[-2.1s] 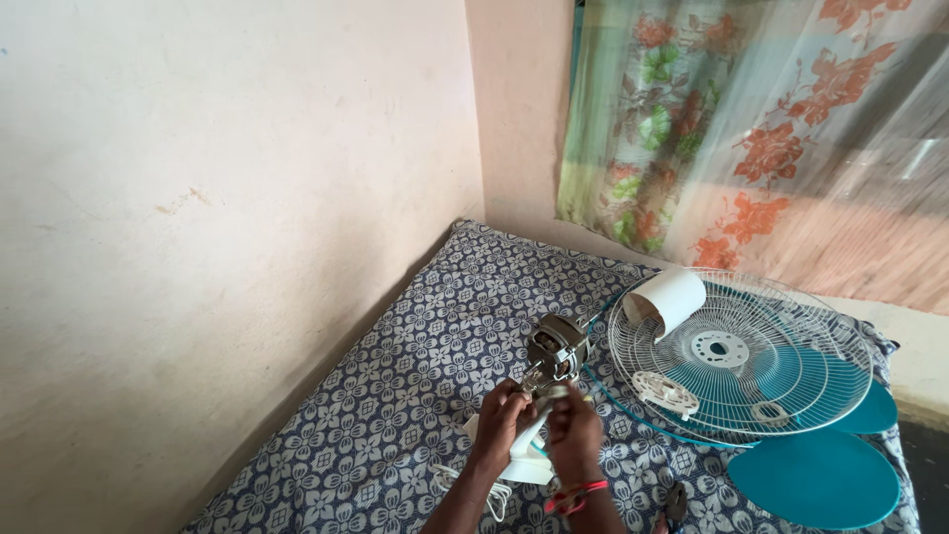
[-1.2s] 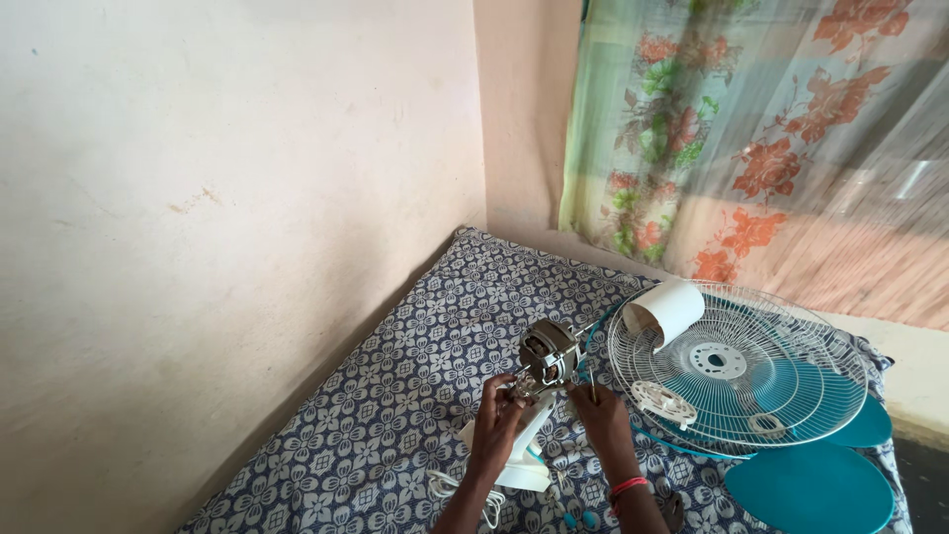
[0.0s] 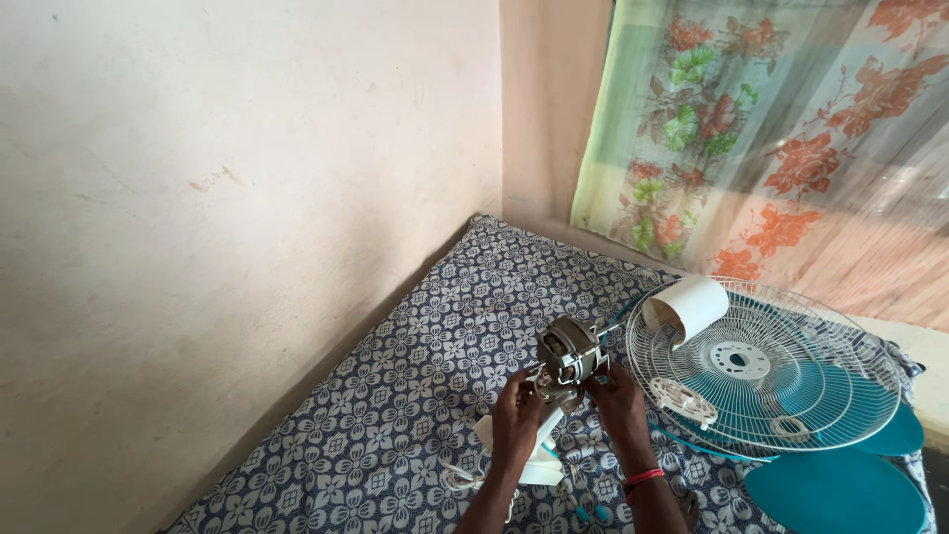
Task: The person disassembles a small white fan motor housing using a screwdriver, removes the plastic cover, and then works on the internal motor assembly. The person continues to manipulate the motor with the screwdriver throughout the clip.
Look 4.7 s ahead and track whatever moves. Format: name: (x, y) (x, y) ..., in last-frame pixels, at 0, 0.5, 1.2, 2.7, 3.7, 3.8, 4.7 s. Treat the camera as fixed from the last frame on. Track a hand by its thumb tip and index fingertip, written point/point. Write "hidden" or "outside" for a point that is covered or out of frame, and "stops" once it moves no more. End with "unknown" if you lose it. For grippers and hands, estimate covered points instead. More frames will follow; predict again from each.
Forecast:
metal fan motor: (569, 350) (564, 355) (569, 363) (548, 358) (562, 360) (566, 362) (561, 355)
yellow-handled screwdriver: (607, 365) (602, 362) (608, 382) (588, 365) (603, 386) (602, 385) (598, 375)
left hand: (538, 389)/(532, 372) (541, 409)/(542, 389) (552, 411)/(554, 400) (569, 382)/(523, 329) (595, 340)/(546, 323) (602, 339)/(550, 325) (562, 317)/(560, 327)
right hand: (584, 378)/(588, 374) (584, 378)/(587, 379) (588, 383)/(588, 386) (578, 377)/(580, 379) (605, 398)/(605, 368) (603, 395)/(607, 368) (602, 387)/(604, 376)

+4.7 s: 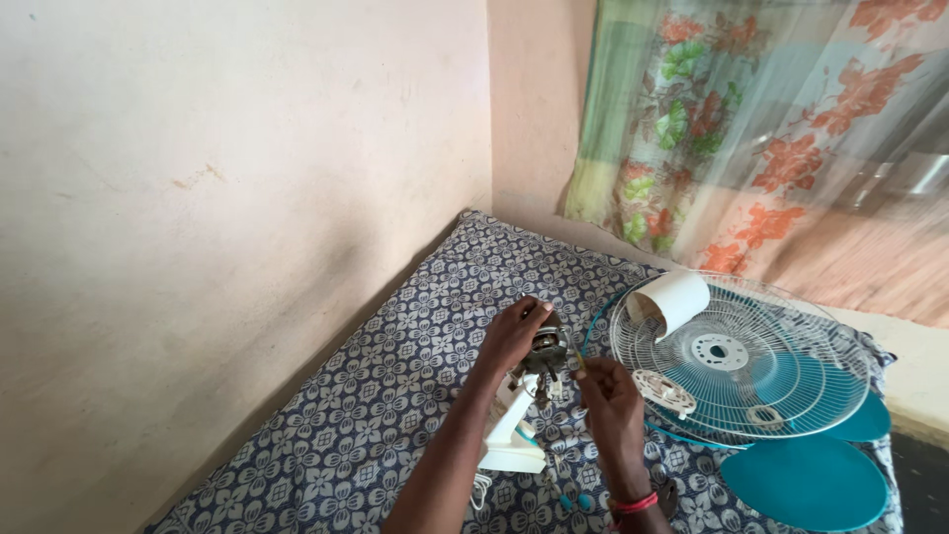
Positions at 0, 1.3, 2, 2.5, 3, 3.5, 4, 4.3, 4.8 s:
yellow-handled screwdriver: (578, 362) (579, 353) (577, 340) (581, 349) (585, 345) (587, 350) stops
right hand: (582, 373)/(584, 363) (583, 366)/(580, 356) (591, 375)/(586, 344) (588, 351)/(593, 344) (593, 345)/(602, 367) (594, 352)/(596, 361) (585, 353)/(604, 364) (616, 340)/(605, 356) (582, 352)/(605, 348)

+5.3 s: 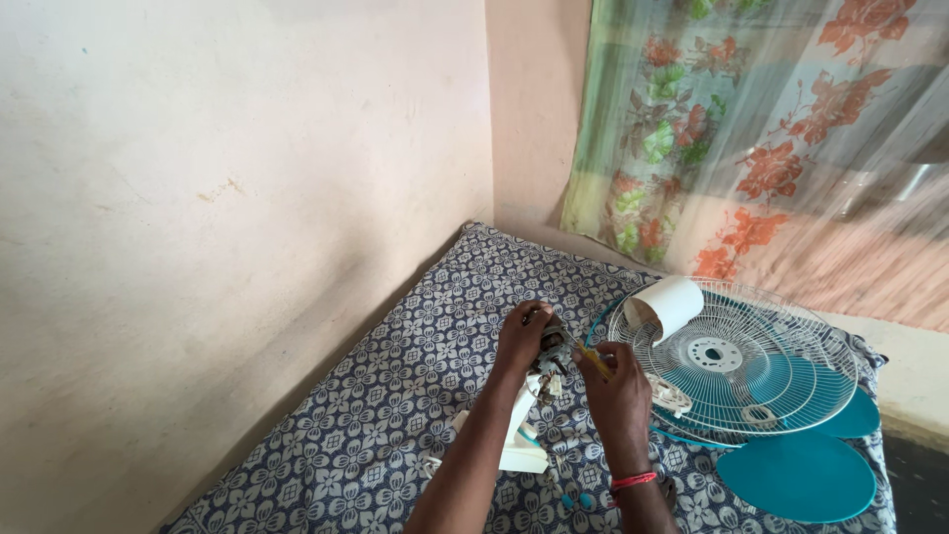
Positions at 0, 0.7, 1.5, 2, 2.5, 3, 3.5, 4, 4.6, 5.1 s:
right hand: (581, 357)/(599, 356) (588, 354)/(597, 352) (596, 352)/(596, 357) (590, 352)/(592, 370) (579, 355)/(593, 354) (587, 359)/(595, 359) (585, 357)/(589, 379) (590, 356)/(592, 354) stops

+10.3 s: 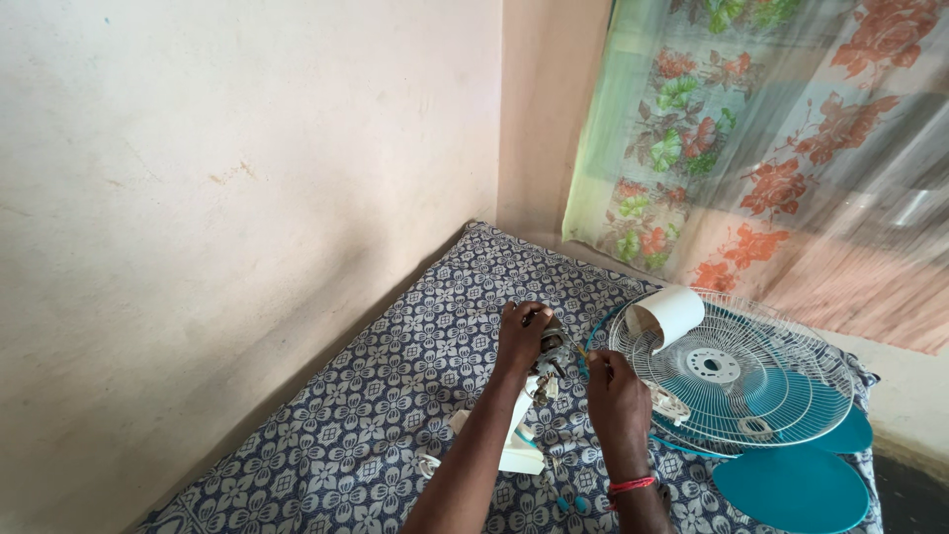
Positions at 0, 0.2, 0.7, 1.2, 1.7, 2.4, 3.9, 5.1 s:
yellow-handled screwdriver: (584, 353) (590, 362) (587, 359) (589, 355) (582, 331) (587, 333) (586, 365) (589, 367)
right hand: (595, 361)/(596, 364) (585, 362)/(591, 353) (583, 371)/(592, 356) (583, 357)/(595, 356) (573, 335)/(583, 350) (571, 334)/(579, 343) (597, 378)/(600, 369) (586, 376)/(595, 357)

